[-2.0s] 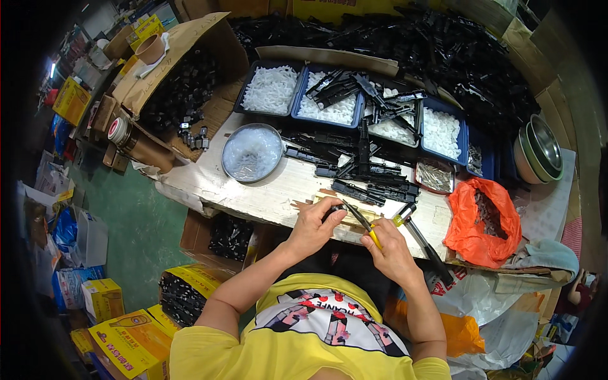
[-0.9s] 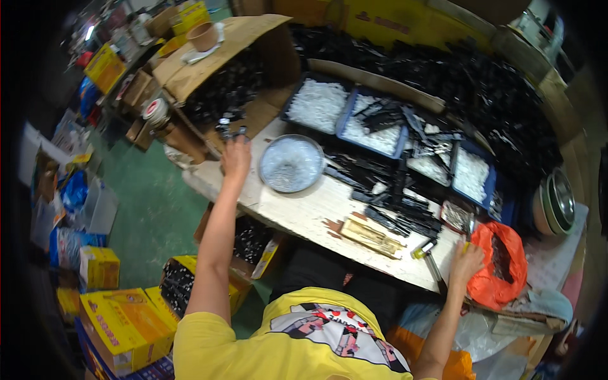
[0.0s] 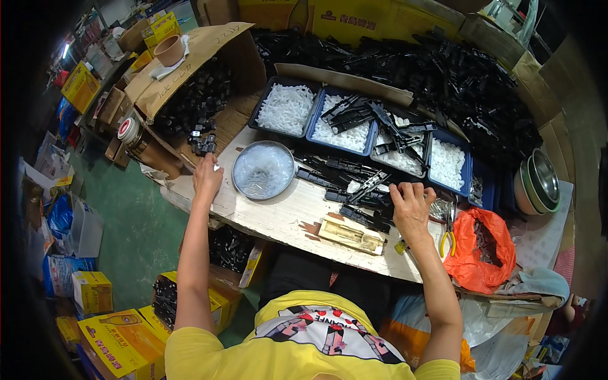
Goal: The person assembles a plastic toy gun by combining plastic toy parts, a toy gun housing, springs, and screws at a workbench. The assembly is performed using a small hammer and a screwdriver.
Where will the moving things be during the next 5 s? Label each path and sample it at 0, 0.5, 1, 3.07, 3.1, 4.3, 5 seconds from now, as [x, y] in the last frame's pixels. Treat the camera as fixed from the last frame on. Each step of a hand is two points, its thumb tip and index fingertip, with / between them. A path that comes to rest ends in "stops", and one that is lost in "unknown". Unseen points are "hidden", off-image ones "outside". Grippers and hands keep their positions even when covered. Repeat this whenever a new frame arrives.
black toy gun housing half: hidden [365, 196] [345, 233] [354, 235] stops
small dark gray block: [215, 166] [219, 187] [298, 221] [332, 228] stops
small white plastic gear: hidden hidden hidden [345, 155] [346, 163] [355, 222] [334, 223]
left hand: [220, 170]/[214, 162] [223, 177]/[221, 175] [292, 217]/[293, 212] [343, 153]/[345, 150] [343, 158]/[345, 155] [352, 225]/[358, 217] [338, 228]/[342, 214]
right hand: [399, 200]/[392, 187] [361, 177]/[375, 171] [357, 240]/[348, 227] [436, 208]/[435, 205] [436, 208]/[435, 204] [363, 226]/[362, 219] [355, 230]/[357, 228]

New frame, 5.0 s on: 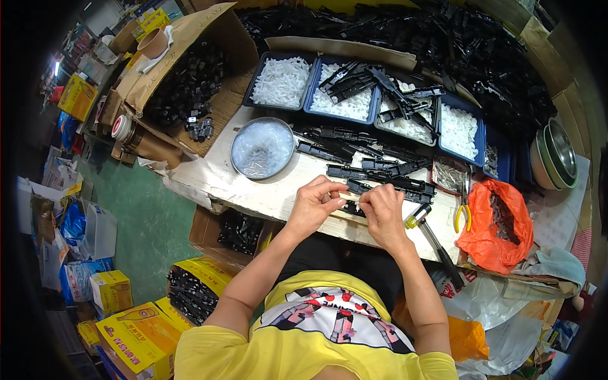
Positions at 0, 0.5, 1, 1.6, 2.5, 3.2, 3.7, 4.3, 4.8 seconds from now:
black toy gun housing half: [353, 208] [351, 206] [366, 211] [366, 211] [366, 211] [366, 211] [366, 211] [354, 207] [366, 209]
small white plastic gear: hidden hidden hidden hidden [372, 199] [365, 204] [349, 206] hidden hidden
left hand: [345, 203]/[348, 188] [346, 206]/[349, 197] [394, 143]/[391, 141] [392, 113]/[395, 110] [369, 201]/[375, 195] [361, 203]/[365, 197] [348, 206]/[350, 192] [352, 218]/[355, 202] [351, 215]/[355, 203]
right hand: [363, 205]/[364, 203] [359, 206]/[356, 203] [447, 178]/[449, 177] [450, 177]/[450, 171] [382, 187]/[383, 189] [367, 197]/[369, 194] [368, 210]/[369, 208] [365, 216]/[363, 211] [372, 215]/[369, 209]

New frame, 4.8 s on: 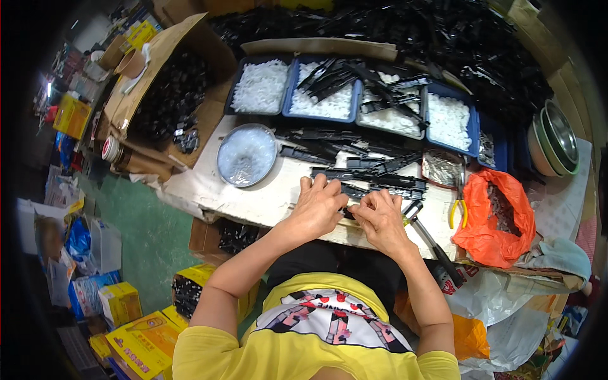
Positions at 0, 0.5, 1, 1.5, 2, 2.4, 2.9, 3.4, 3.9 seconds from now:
small white plastic gear: hidden hidden hidden hidden [445, 117] [406, 185] [381, 200] [370, 210] [355, 208]
left hand: [337, 217]/[341, 205] [437, 139]/[438, 138] [432, 128]/[434, 129] [435, 133]/[437, 134] [445, 124]/[446, 125] [399, 183]/[402, 176] [374, 203]/[375, 197] [361, 210]/[365, 204] [347, 212]/[352, 200]
right hand: [359, 216]/[354, 211] [437, 170]/[439, 167] [438, 172]/[434, 167] [435, 176]/[433, 173] [434, 183]/[434, 179] [424, 184]/[423, 178] [393, 194]/[390, 190] [374, 205]/[373, 203] [361, 216]/[363, 212]

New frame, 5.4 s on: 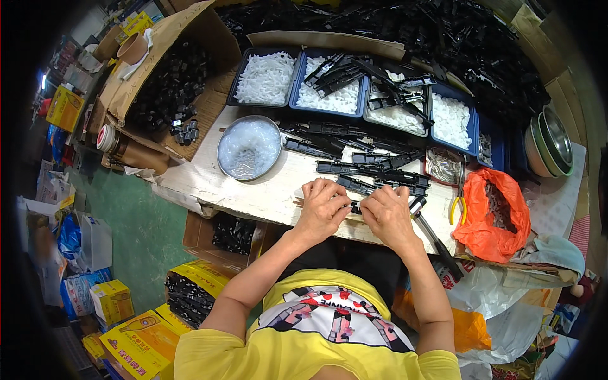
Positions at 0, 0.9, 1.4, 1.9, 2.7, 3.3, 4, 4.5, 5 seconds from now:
right hand: [365, 208]/[368, 207] [372, 203]/[373, 201] [367, 207]/[369, 205] [363, 207]/[365, 205] [365, 208]/[366, 205] [362, 208]/[363, 206] [359, 209]/[362, 209] [410, 195]/[413, 194] [489, 218]/[495, 211]

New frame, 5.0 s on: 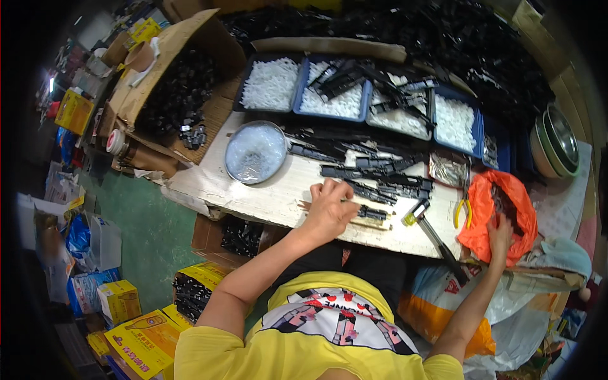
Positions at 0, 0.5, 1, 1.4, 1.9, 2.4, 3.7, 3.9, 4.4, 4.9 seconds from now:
white plastic plunger: hidden hidden [277, 82] [249, 74] [265, 122] [234, 169] [335, 192] [342, 198] [354, 211] [361, 210]
small metal spring: hidden hidden hidden hidden hidden hidden [362, 203] [361, 204] [360, 213] [382, 217]
left hand: [353, 214]/[357, 209] [297, 108]/[293, 100] [281, 88]/[281, 77] [247, 75]/[246, 67] [254, 127]/[256, 118] [238, 173]/[238, 167] [330, 197]/[330, 187] [336, 201]/[335, 192] [346, 212]/[349, 206] [354, 215]/[355, 202]
right hand: [496, 223]/[502, 216] [490, 223]/[494, 213] [491, 217]/[492, 210] [478, 214]/[479, 204] [487, 197]/[490, 187] [496, 199]/[499, 197] [367, 207]/[364, 201] [367, 207]/[361, 202] [366, 214]/[360, 210] [395, 215]/[394, 216]

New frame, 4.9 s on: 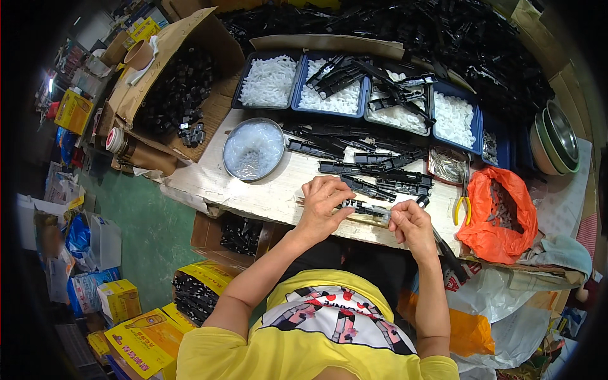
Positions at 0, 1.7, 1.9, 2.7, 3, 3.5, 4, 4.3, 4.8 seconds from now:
small yellow-tipped hammer: [438, 238] [438, 238] [438, 238] [438, 238] [438, 238] [438, 238] [438, 238] [432, 224] [411, 227]
black toy gun housing half: [361, 208] [362, 208] [363, 208] [361, 211] [362, 209] [347, 206] [348, 206] [361, 211] [361, 211]
black toy gun housing cover: hidden hidden hidden [396, 155] [396, 151] [344, 202] [346, 203] [361, 206] [362, 207]
left hand: [351, 211]/[353, 198] [350, 211]/[352, 209] [351, 211]/[352, 210] [348, 212]/[351, 212] [352, 213]/[354, 202] [328, 215]/[326, 194] [334, 212]/[334, 189] [327, 211]/[352, 205] [333, 211]/[354, 206]
right hand: [393, 211]/[392, 212] [378, 209]/[390, 214] [378, 210]/[391, 217] [402, 160]/[396, 149] [400, 161]/[402, 139] [350, 213]/[352, 196] [351, 214]/[352, 194] [429, 227]/[435, 213] [403, 226]/[405, 210]

